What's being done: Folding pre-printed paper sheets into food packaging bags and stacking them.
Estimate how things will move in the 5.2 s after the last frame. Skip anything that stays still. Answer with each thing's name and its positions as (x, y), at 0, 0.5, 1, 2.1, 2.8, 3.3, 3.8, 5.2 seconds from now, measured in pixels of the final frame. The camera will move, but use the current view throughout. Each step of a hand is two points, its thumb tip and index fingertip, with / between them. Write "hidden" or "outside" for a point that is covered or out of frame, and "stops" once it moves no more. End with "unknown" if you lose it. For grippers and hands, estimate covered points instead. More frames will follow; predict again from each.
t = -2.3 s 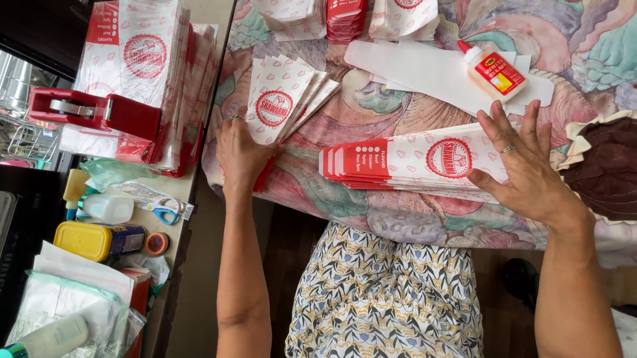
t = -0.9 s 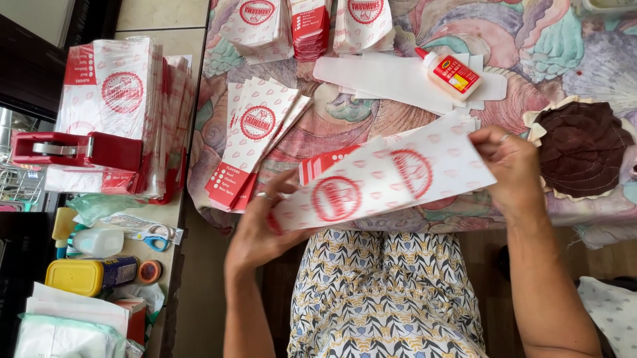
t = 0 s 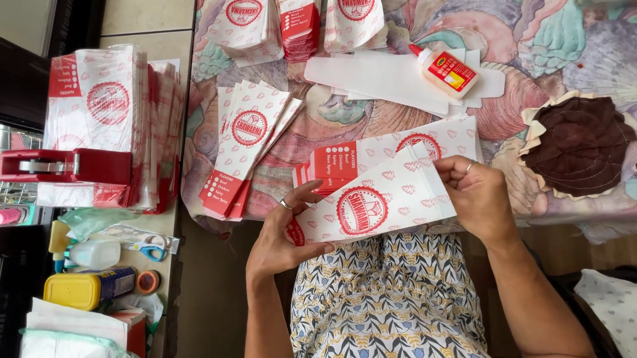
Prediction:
red and white nested paper bags: (362, 207) (252, 222) (354, 216) (320, 218) (313, 217) (355, 218) (253, 223) (346, 218)
red and white paper bag: (433, 181) (403, 163) (390, 153) hidden hidden hidden hidden hidden
red and white paper bag: hidden hidden hidden (400, 165) (387, 155) (387, 155) hidden hidden
red and white paper bag: hidden hidden hidden hidden hidden hidden (405, 159) (391, 151)
left hand: (335, 248)/(319, 184) (244, 263)/(209, 207) (322, 260)/(310, 191) (296, 255)/(278, 202) (291, 258)/(270, 204) (326, 261)/(312, 197) (242, 264)/(211, 216) (318, 267)/(299, 201)
right hand: (425, 185)/(427, 166) (478, 146)/(471, 142) (408, 184)/(406, 175) (451, 148)/(452, 140) (420, 190)/(433, 170) (417, 188)/(416, 178) (479, 144)/(486, 135) (422, 171)/(420, 169)

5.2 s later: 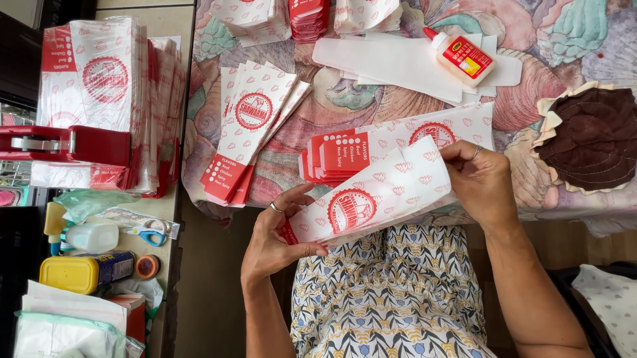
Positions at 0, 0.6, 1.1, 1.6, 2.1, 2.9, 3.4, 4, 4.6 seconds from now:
red and white nested paper bags: (358, 207) (405, 156) (402, 137) (402, 137) hidden hidden hidden hidden hidden
red and white paper bag: hidden hidden (505, 176) (391, 178) (280, 183) (411, 144) (393, 146) stops
left hand: (326, 256)/(307, 188) (368, 185)/(367, 122) (404, 227)/(382, 114) (363, 220)/(352, 153) (246, 227)/(230, 187) (353, 172)/(357, 127) (369, 196)/(378, 104) (270, 143)/(226, 109) (236, 151)/(204, 117)

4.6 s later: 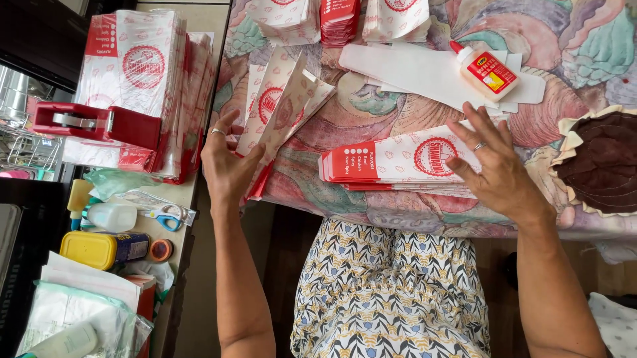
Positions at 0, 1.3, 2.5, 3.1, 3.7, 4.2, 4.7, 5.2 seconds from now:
red and white nested paper bags: (274, 124) (296, 183) (379, 204) (333, 205) (378, 205) (294, 203) (361, 211) (363, 208)
red and white paper bag: hidden hidden (463, 180) (432, 151) (432, 151) hidden hidden hidden
red and white paper bag: hidden hidden hidden hidden hidden (430, 157) (423, 146) (423, 146)
left hand: (262, 147)/(235, 113) (262, 227)/(241, 173) (333, 239)/(326, 180) (292, 248)/(278, 188) (331, 245)/(325, 178) (265, 247)/(242, 192) (316, 246)/(309, 189) (319, 245)/(312, 186)
right hand: (448, 165)/(448, 123) (513, 140)/(521, 133) (464, 164)/(471, 154) (494, 146)/(499, 142) (448, 182)/(446, 166) (505, 141)/(513, 133) (448, 181)/(451, 163) (457, 178)/(460, 159)

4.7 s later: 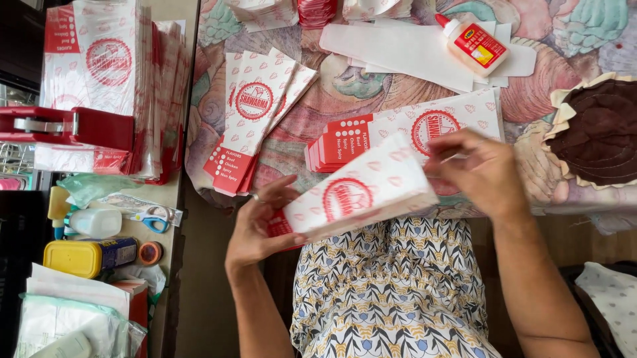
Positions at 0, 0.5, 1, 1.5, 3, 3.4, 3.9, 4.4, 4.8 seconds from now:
red and white nested paper bags: (346, 199) (349, 195) (274, 200) (355, 201) (349, 197) (250, 203) (368, 187) (413, 127) (413, 127)
red and white paper bag: hidden (411, 192) (412, 129) (412, 129) (412, 129) hidden hidden hidden hidden
red and white paper bag: hidden hidden hidden hidden (399, 198) (414, 132) (406, 122) hidden hidden
left hand: (302, 238)/(292, 180) (306, 236)/(295, 176) (244, 248)/(216, 194) (311, 243)/(301, 178) (304, 239)/(293, 178) (221, 257)/(192, 203) (306, 222)/(298, 163) (268, 142)/(220, 108) (239, 143)/(194, 111)
right hand: (435, 162)/(438, 143) (446, 159)/(448, 138) (512, 110)/(509, 100) (422, 169)/(420, 161) (441, 156)/(443, 141) (506, 107)/(507, 96) (436, 155)/(434, 140) (517, 107)/(524, 87) (451, 135)/(451, 123)

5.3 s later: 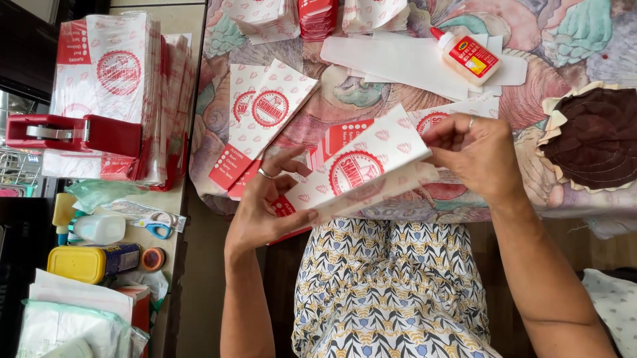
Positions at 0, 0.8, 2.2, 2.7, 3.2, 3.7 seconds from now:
red and white nested paper bags: (353, 177) (349, 185) (368, 189) (245, 155) (237, 141) (237, 141)
red and white paper bag: hidden (421, 172) (409, 128) hidden hidden hidden
red and white paper bag: hidden hidden hidden (427, 130) (416, 142) (416, 142)
left hand: (315, 212)/(301, 151) (312, 221)/(305, 162) (332, 230)/(319, 165) (229, 196)/(195, 152) (352, 181)/(329, 106) (368, 181)/(390, 118)
right hand: (418, 154)/(424, 135) (464, 138)/(470, 121) (443, 164)/(444, 141) (507, 128)/(512, 118) (447, 186)/(445, 93) (420, 177)/(410, 110)

